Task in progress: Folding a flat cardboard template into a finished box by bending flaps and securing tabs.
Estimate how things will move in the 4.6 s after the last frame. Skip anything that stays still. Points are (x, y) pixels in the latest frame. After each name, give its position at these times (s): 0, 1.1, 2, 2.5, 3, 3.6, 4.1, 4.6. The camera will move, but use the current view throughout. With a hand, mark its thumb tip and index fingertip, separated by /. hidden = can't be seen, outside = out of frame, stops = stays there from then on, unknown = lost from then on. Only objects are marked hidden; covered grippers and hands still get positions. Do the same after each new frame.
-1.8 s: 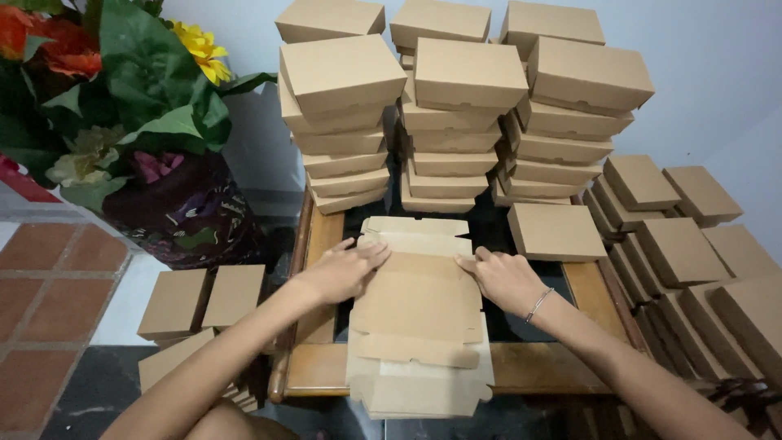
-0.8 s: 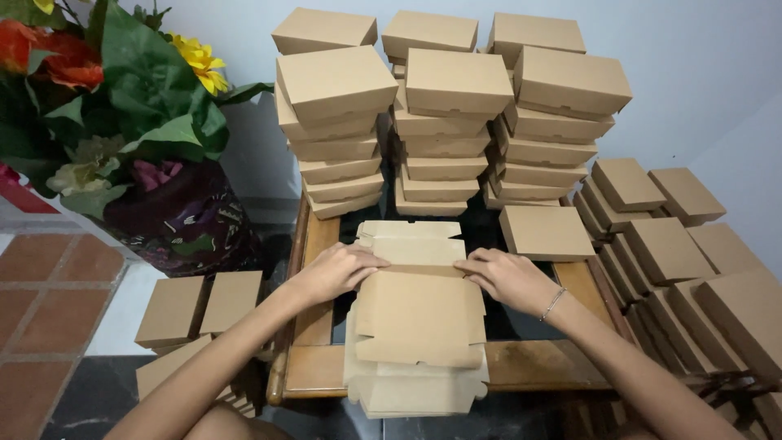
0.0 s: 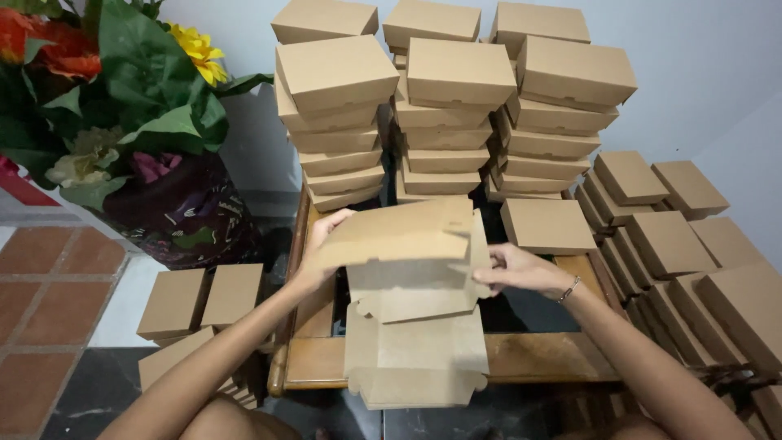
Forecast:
flat brown cardboard box template: (409, 254) (460, 257) (425, 287) (425, 294) (424, 299) (422, 306) (419, 314) (418, 317)
left hand: (371, 242)/(370, 219) (370, 248)/(378, 248) (380, 234)/(367, 214) (392, 238)/(384, 219) (384, 238)/(393, 228) (377, 237)/(387, 240) (380, 239)/(393, 243) (373, 252)/(385, 246)
right hand: (469, 277)/(463, 268) (476, 224)/(476, 207) (437, 264)/(427, 241) (409, 300)/(403, 268) (411, 309)/(413, 262) (433, 282)/(439, 250) (458, 249)/(444, 243) (459, 259)/(445, 254)

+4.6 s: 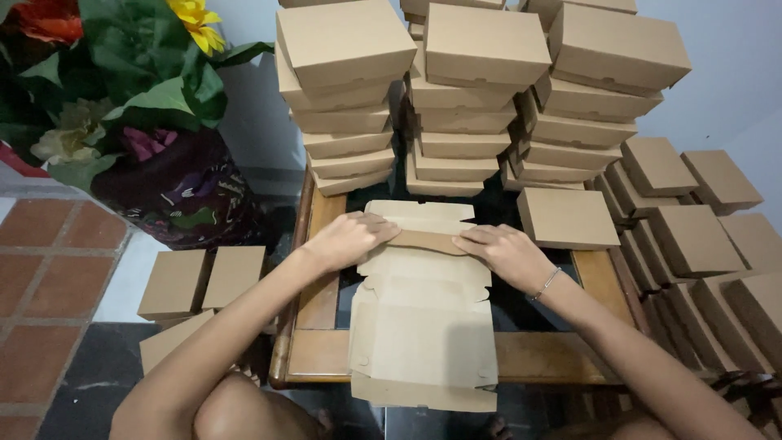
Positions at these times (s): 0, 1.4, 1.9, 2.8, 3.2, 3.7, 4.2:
left hand: (380, 238)/(392, 233) (452, 320)/(445, 258) stops
right hand: (471, 249)/(456, 243) (442, 239)/(459, 237) (408, 238)/(424, 232) (388, 237)/(410, 232) (417, 238)/(438, 236) (447, 241)/(466, 242) (462, 250)/(462, 240)

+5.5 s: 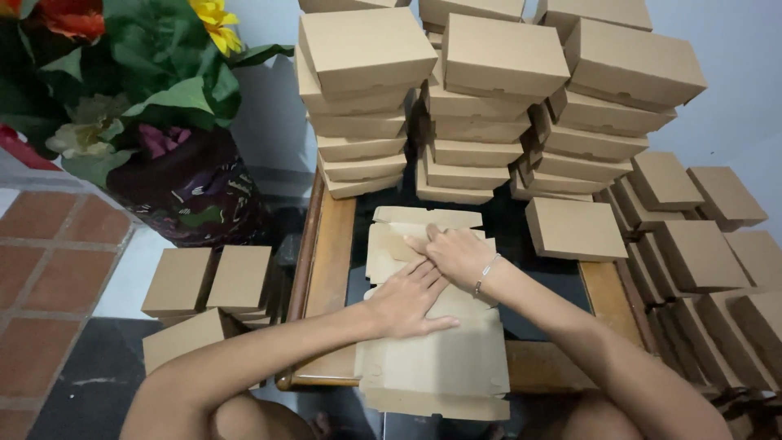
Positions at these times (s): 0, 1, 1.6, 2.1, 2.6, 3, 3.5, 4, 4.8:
flat brown cardboard box template: (437, 318) (434, 318) (443, 308) (478, 248) (490, 266) stops
left hand: (460, 326)/(454, 274) (445, 284)/(448, 254) (428, 220)/(426, 221) (386, 206)/(378, 217) (410, 276)/(401, 251) (416, 330)/(403, 300) (416, 308)/(411, 292) (413, 281)/(423, 262) (401, 310)/(410, 282)
right hand: (437, 251)/(416, 247) (500, 263)/(480, 259) (508, 349)/(524, 352) (570, 258)/(575, 249) (526, 225)/(544, 200) (431, 306)/(429, 297) (424, 300)/(428, 297) (425, 289)/(435, 285) (421, 303)/(420, 292)

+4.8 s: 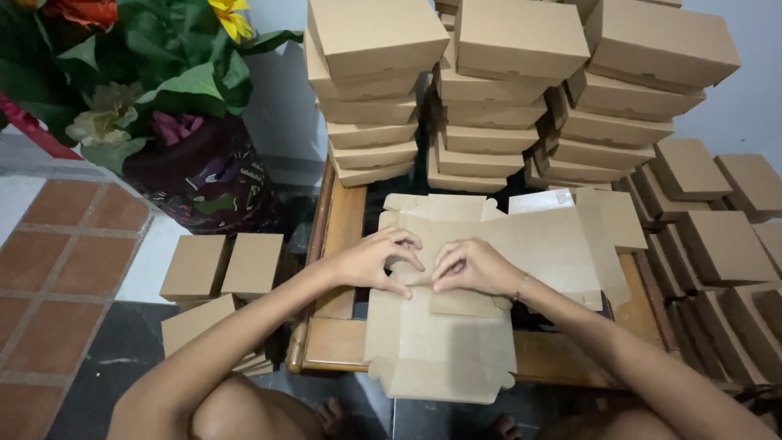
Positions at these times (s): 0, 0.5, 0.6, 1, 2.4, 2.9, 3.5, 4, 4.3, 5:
left hand: (410, 299)/(420, 272) (413, 290)/(421, 273) (413, 289)/(421, 273) (410, 288)/(420, 271) (408, 286)/(419, 270) (408, 279)/(415, 267) (413, 287)/(416, 267) (412, 288)/(420, 257) (415, 293)/(421, 258) (415, 295)/(425, 247)
right hand: (430, 292)/(430, 282) (435, 304)/(430, 289) (432, 306)/(427, 290) (422, 310)/(423, 291) (421, 287)/(421, 286) (419, 285)/(430, 281) (421, 288)/(427, 280) (418, 290)/(428, 268) (420, 290)/(434, 271) (424, 290)/(437, 271)

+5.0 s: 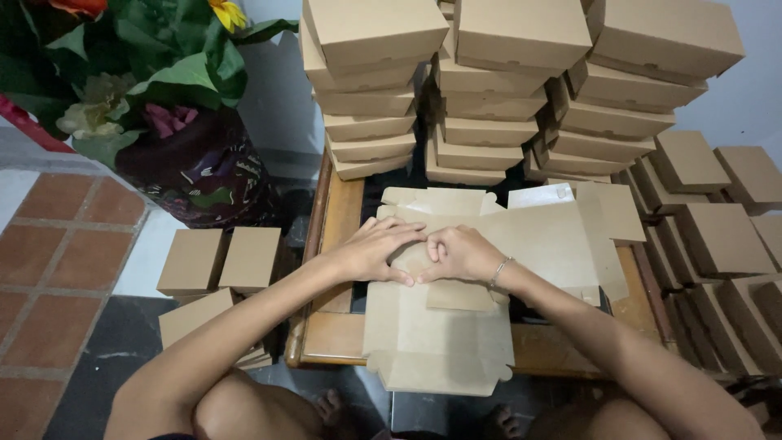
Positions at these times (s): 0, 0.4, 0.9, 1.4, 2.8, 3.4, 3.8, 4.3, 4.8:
flat brown cardboard box template: (499, 244) (498, 247) (498, 247) (499, 248) (498, 246) (498, 245) (496, 245) (499, 249) (477, 260)
left hand: (415, 288)/(424, 240) (410, 297)/(425, 242) (411, 307)/(422, 248) (419, 282)/(419, 249) (421, 286)/(424, 223) (409, 290)/(415, 220) (404, 290)/(411, 223) (424, 280)/(418, 281) (400, 291)/(390, 285)
right hand: (423, 283)/(436, 263) (417, 282)/(435, 265) (405, 283)/(435, 266) (423, 284)/(437, 267) (433, 276)/(441, 268) (437, 276)/(449, 266) (438, 288)/(456, 269) (467, 330)/(466, 286) (448, 332)/(454, 295)

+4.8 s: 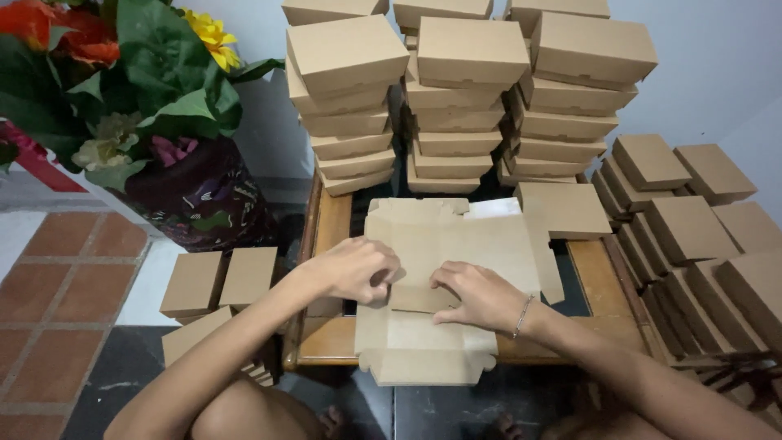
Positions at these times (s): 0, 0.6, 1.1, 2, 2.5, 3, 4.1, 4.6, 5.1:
left hand: (385, 289)/(376, 284) (393, 319)/(395, 288) (384, 320)/(396, 293) (389, 322)/(381, 296) (394, 295)/(382, 292) (393, 277)/(382, 279) (393, 281)/(392, 253) (388, 282)/(390, 252) (393, 277)/(391, 252)
right hand: (433, 325)/(437, 291) (464, 246)/(485, 244) (541, 238)/(543, 224) (428, 333)/(428, 297) (429, 291)/(427, 293) (427, 278)/(435, 269) (422, 292)/(438, 261) (408, 290)/(425, 257) (386, 289)/(398, 252)

